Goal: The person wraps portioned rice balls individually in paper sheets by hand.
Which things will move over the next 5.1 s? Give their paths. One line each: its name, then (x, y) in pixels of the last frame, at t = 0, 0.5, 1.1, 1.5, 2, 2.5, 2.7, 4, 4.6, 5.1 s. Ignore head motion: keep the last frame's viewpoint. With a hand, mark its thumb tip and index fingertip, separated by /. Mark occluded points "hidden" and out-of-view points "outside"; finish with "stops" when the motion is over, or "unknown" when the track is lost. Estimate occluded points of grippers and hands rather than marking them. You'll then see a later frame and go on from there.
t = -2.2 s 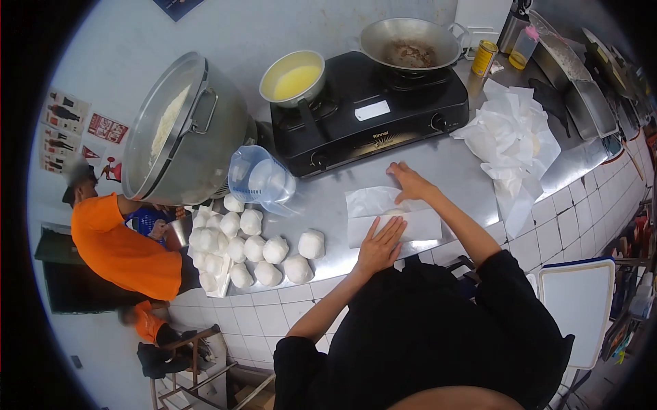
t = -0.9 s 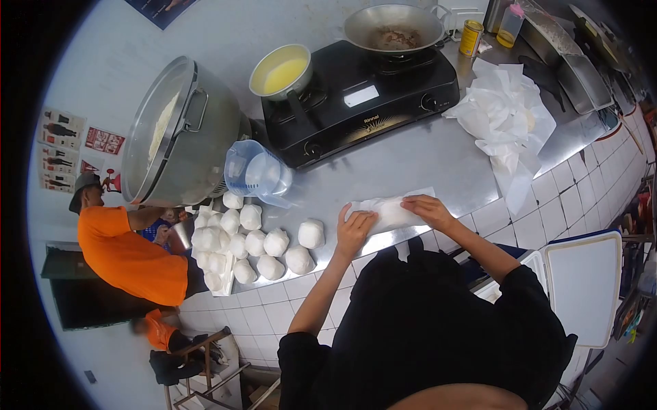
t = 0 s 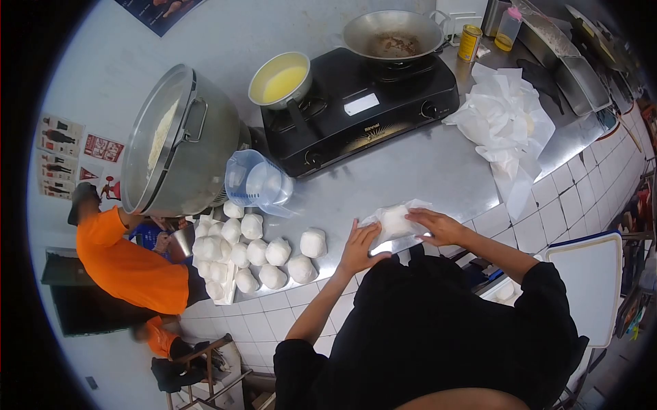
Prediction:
rice ball in white paper: (394, 221) (393, 219) (393, 214) (393, 213) (374, 233) (363, 234) (365, 235) (330, 219) (326, 214) (326, 214)
rice ball in white paper: hidden hidden hidden hidden hidden hidden hidden (461, 139) (410, 206) (406, 213)
left hand: (381, 243)/(381, 230) (373, 225)/(376, 215) (376, 223)/(374, 217) (378, 211)/(379, 205) (360, 231)/(360, 228) (373, 226)/(360, 233) (357, 222)/(357, 232) (315, 205)/(309, 203) (393, 254)/(387, 229) (385, 251)/(390, 244)
right hand: (421, 229)/(408, 215) (412, 216)/(409, 202) (411, 213)/(403, 193) (402, 214)/(387, 193) (387, 237)/(372, 219) (381, 235)/(362, 221) (373, 226)/(360, 211) (438, 180)/(431, 163) (415, 262)/(415, 255) (449, 196)/(452, 178)

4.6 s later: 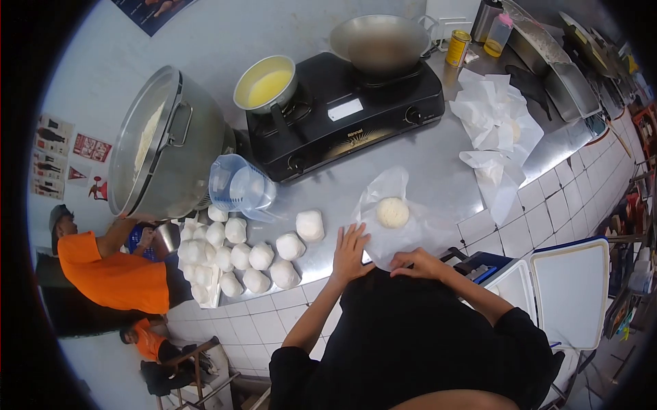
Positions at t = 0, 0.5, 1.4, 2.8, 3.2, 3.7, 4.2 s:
left hand: (375, 259)/(369, 235) (367, 257)/(372, 249) (337, 221)/(336, 226) (380, 225)/(381, 218) (395, 233)/(401, 214) (379, 227)/(381, 216) (367, 227)/(370, 221)
right hand: (397, 268)/(396, 261) (431, 202)/(435, 185) (416, 201)/(412, 207) (394, 215)/(390, 213) (388, 195)/(390, 194) (392, 224)/(389, 215) (410, 225)/(405, 216)

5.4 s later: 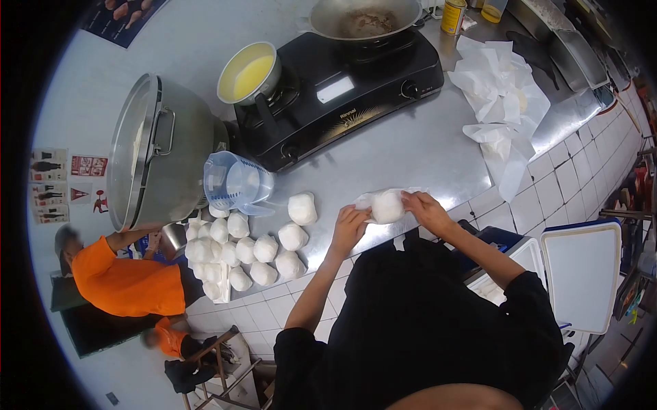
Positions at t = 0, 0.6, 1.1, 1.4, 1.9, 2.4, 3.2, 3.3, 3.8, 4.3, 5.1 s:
rice ball in white paper: (387, 206) (386, 204) (384, 205) (379, 216) (370, 223) (349, 222) (316, 241) (316, 242) stops
rice ball in white paper: (501, 149) (501, 149) (501, 149) (501, 149) (501, 149) (501, 149) (500, 138) (497, 139) (425, 176) (403, 193) (400, 188)
left hand: (366, 221)/(368, 215) (367, 207)/(368, 205) (367, 194)/(368, 187) (362, 203)/(363, 204) (379, 217)/(363, 214) (329, 212)/(344, 212) (306, 228)/(299, 231) (305, 229)/(299, 229) (394, 209)/(396, 201) (384, 254)/(383, 231) (361, 191)/(357, 201)
right hand: (412, 209)/(403, 195) (406, 203)/(395, 185) (394, 200)/(381, 180) (388, 218)/(373, 196) (381, 222)/(368, 205) (360, 215)/(348, 201) (494, 139)/(522, 133) (488, 140)/(510, 129) (404, 217)/(393, 206) (433, 237)/(431, 232) (439, 171)/(440, 174)

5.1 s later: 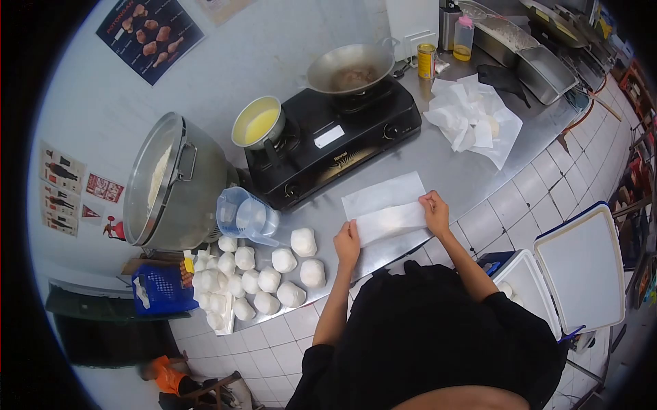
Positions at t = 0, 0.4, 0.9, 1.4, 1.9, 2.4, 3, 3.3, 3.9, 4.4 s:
rice ball in white paper: (389, 218) (390, 217) (384, 208) (386, 220) (393, 222) (392, 226) (394, 227) (393, 225) (393, 221) (380, 238)
left hand: (354, 222)/(352, 232) (355, 222)/(352, 215) (395, 233)/(394, 213) (390, 231)/(390, 215) (375, 227)/(382, 219) (372, 239)/(375, 235) (377, 240)/(377, 234) (376, 232)/(374, 225) (376, 220)/(373, 210) (369, 232)/(367, 231)
right hand: (422, 198)/(423, 201) (420, 200)/(422, 199) (386, 196)/(378, 178) (400, 209)/(396, 208) (409, 218)/(401, 215) (418, 228)/(408, 222) (418, 228)/(409, 218) (412, 216)/(402, 200) (405, 219)/(383, 195) (391, 245)/(376, 220)

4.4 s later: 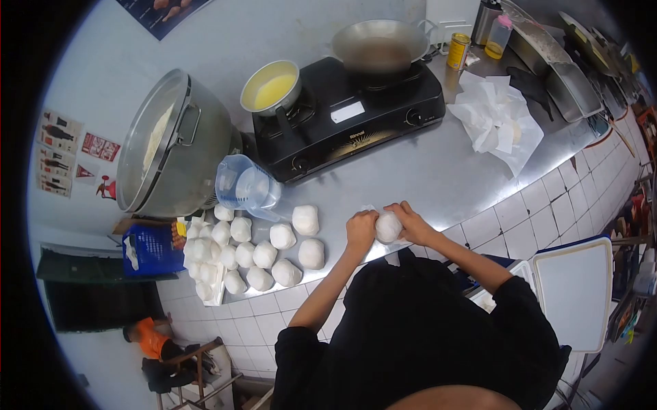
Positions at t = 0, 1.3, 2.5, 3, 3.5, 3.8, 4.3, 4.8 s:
rice ball in white paper: (387, 227) (340, 196) (332, 197) stops
rice ball in white paper: (483, 121) (483, 121) (403, 200) (394, 209) (397, 213) (394, 202) (390, 211) (396, 211)
left hand: (376, 219)/(375, 218) (338, 179)/(329, 186) (377, 263)/(390, 242) (360, 215)/(360, 227) (386, 221)/(386, 209) (406, 230)/(410, 208) (396, 210)/(402, 202) (386, 212)/(395, 203)
right hand: (398, 236)/(387, 208) (432, 150)/(453, 133) (440, 244)/(436, 231) (427, 201)/(427, 201) (425, 201)/(426, 202) (409, 180)/(413, 162) (401, 200)/(400, 195) (409, 222)/(401, 206)

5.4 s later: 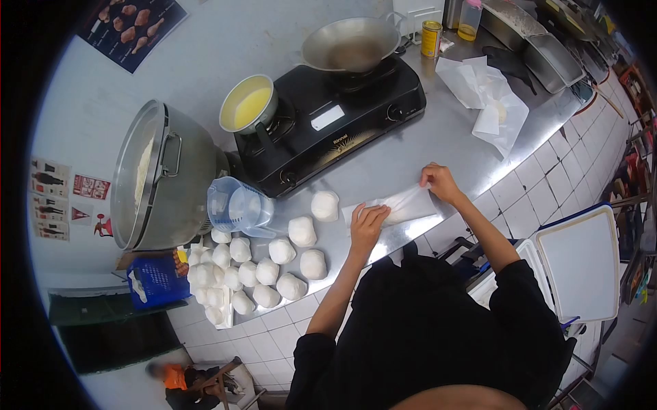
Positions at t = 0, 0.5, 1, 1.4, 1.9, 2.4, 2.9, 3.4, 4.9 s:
rice ball in white paper: (394, 209) (395, 210) (393, 212) (392, 213) (391, 211) (388, 217) (379, 223) (370, 224) (320, 245)
left hand: (382, 218)/(388, 211) (380, 226)/(384, 214) (386, 236)/(385, 226) (374, 226)/(373, 216) (373, 219)/(374, 217) (377, 210)/(375, 205) (386, 219)/(375, 216) (363, 212)/(367, 219) (356, 233)/(349, 223)
right hand: (429, 185)/(419, 182) (415, 209)/(408, 202) (416, 210)/(409, 204) (415, 212)/(406, 205) (407, 208)/(397, 192) (403, 224)/(382, 199) (390, 234)/(381, 213) (385, 226)/(377, 207) (480, 126)/(485, 128)

